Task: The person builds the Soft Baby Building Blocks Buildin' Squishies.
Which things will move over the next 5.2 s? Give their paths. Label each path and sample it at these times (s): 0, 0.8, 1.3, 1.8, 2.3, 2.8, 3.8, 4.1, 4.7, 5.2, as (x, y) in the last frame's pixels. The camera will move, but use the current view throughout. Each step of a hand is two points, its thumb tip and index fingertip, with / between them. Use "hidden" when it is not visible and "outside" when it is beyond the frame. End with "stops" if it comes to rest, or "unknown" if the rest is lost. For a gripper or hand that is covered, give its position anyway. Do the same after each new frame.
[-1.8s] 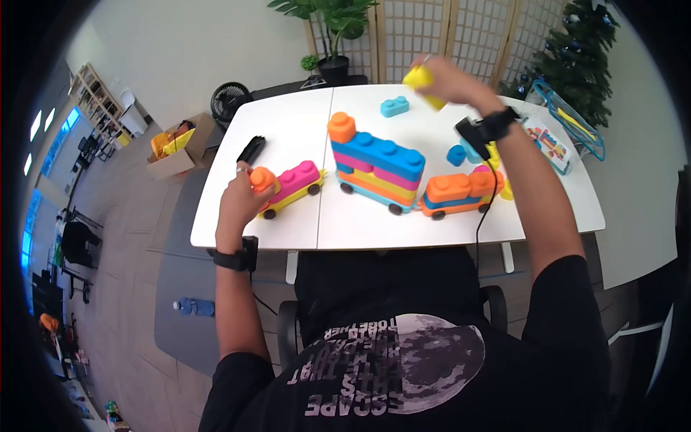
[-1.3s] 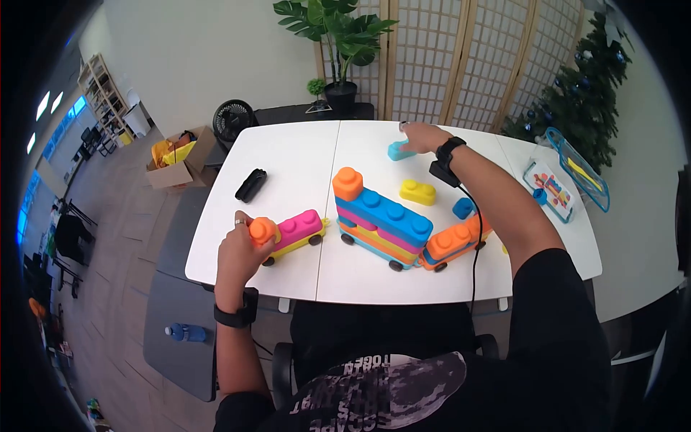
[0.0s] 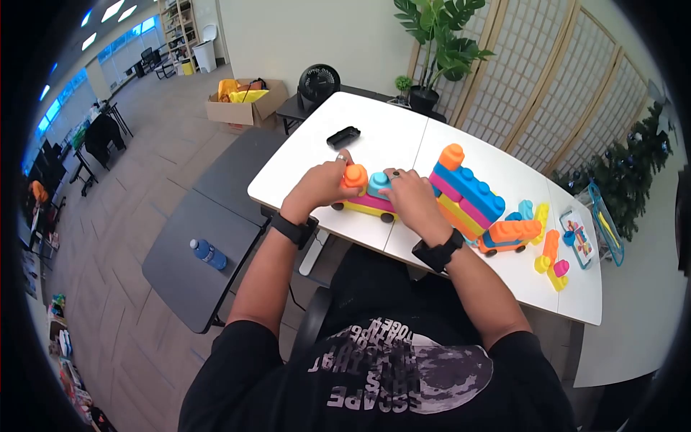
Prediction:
light blue two-stud block: (380, 185) (387, 196) (395, 198) (397, 196) (400, 195) (399, 183) (385, 178) (382, 179) (390, 177) (389, 181)
orange single-stud block: (355, 175) (404, 170) (406, 176) (400, 181) (398, 179) (394, 168) (392, 165) (391, 165) (399, 164) (399, 168)
orange single-stud block: hidden hidden hidden hidden (386, 177) (381, 168) (373, 160) (372, 162) (378, 159) (379, 162)
yellow toy wagon with pink block: (367, 205) (376, 205) (382, 206) (389, 205) (392, 202) (392, 190) (371, 186) (369, 188) (378, 190) (377, 192)
blue toy wagon with tall multicolored block stack: (465, 202) (465, 202) (465, 202) (465, 202) (465, 202) (465, 202) (465, 202) (465, 202) (452, 204) (450, 203)
left hand: (359, 191)/(345, 166) (405, 187)/(402, 159) (407, 192)/(400, 163) (401, 191)/(395, 164) (391, 196)/(396, 167) (384, 186)/(389, 160) (367, 185)/(380, 145) (367, 190)/(368, 162) (379, 190)/(376, 164) (371, 191)/(375, 165)
right hand: (381, 191)/(386, 172) (383, 210)/(398, 184) (384, 203)/(401, 175) (400, 198)/(405, 170) (503, 219)/(501, 213) (478, 199)/(482, 182) (476, 201)/(469, 186) (483, 171)/(481, 165) (472, 215)/(471, 184) (471, 216)/(468, 185)

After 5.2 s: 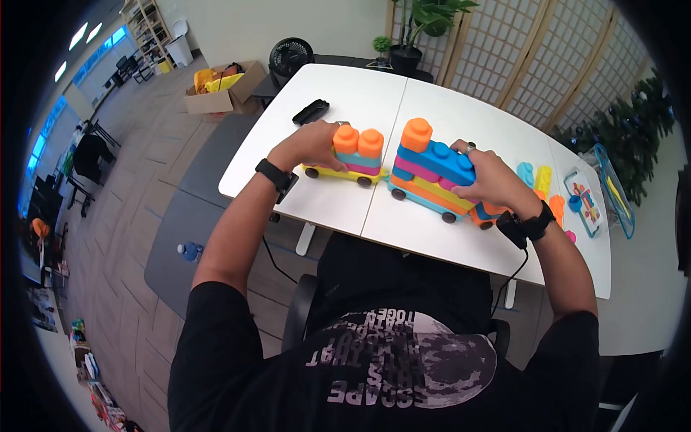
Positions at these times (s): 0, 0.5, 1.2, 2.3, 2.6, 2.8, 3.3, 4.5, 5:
yellow two-stud block: (482, 162) (482, 162) (465, 165) (479, 184) (479, 185) (482, 185) (479, 187) (484, 191) (484, 191)
light blue two-stud block: (360, 160) (346, 159) (340, 157) stops
orange single-stud block: (370, 143) (353, 143) stops
orange single-stud block: (345, 139) (329, 140) stops
yellow toy wagon with pink block: (348, 174) (334, 171) (325, 169) stops
blue toy wagon with tall multicolored block stack: (432, 179) (419, 174) (460, 179) (445, 178) (439, 178) (436, 176) stops
orange toy wagon with blue and orange blocks: (486, 215) (498, 207) (510, 219) stops
yellow single-stud block: (546, 236) (546, 236) (546, 236) (546, 236) (546, 236) (546, 236) (546, 236) (524, 194) (506, 195)
left hand: (343, 172)/(344, 142) (332, 173)/(335, 140) (456, 188)/(466, 149) (443, 197)/(456, 151) stops
right hand: (456, 194)/(451, 156) (505, 135)/(506, 132) (479, 172)/(473, 151) (496, 199)/(494, 185) (491, 204)/(490, 182) (489, 205)/(485, 165) (483, 208)/(485, 169) (530, 204)/(530, 183) (512, 204)/(514, 185)

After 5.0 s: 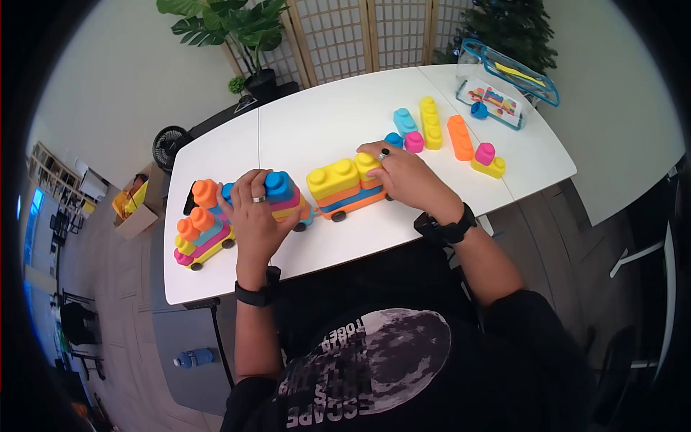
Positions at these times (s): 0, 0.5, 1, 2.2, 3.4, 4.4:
yellow single-stud block: (367, 165) (373, 174) (371, 180) stops
dark blue single-stud block: (394, 140) (394, 140) (393, 142) (395, 179) stops
long yellow four-stud block: (431, 122) (431, 122) (431, 122) (431, 120) (344, 171) (352, 176)
light blue two-stud block: (405, 121) (405, 121) (405, 121) (405, 121) (405, 121) (352, 154)
right hand: (372, 172)/(365, 152) (377, 186)/(369, 152) (394, 152)/(390, 134) (424, 130)/(433, 124) (387, 171)/(358, 152) (358, 164)/(329, 136)

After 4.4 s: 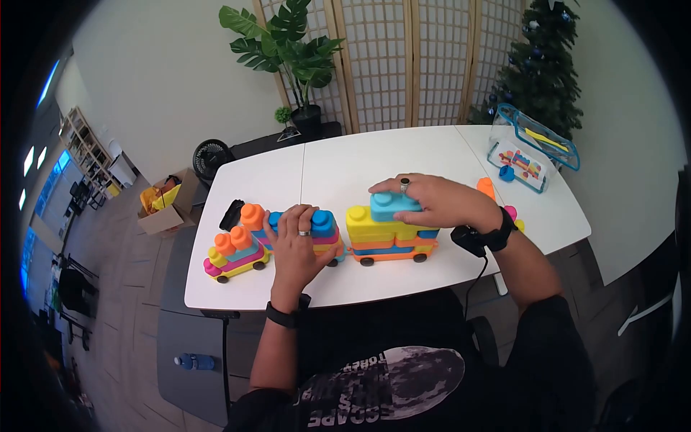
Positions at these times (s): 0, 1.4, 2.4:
yellow two-stud block: (371, 237) (371, 237) (390, 237)
blue toy wagon with tall multicolored block stack: (313, 238) (315, 237) (326, 210)
yellow single-stud block: (406, 234) (406, 234) (422, 251)
long yellow four-stud block: (387, 225) (387, 225) (401, 230)
light blue two-stud block: (394, 206) (396, 209) (414, 214)
pink single-stud block: hidden (441, 202) (462, 242)
left hand: (334, 248)/(315, 210) (334, 246)/(315, 209) (345, 225)/(332, 183)
right hand: (399, 216)/(377, 188) (434, 214)/(435, 188) (433, 245)/(443, 213)

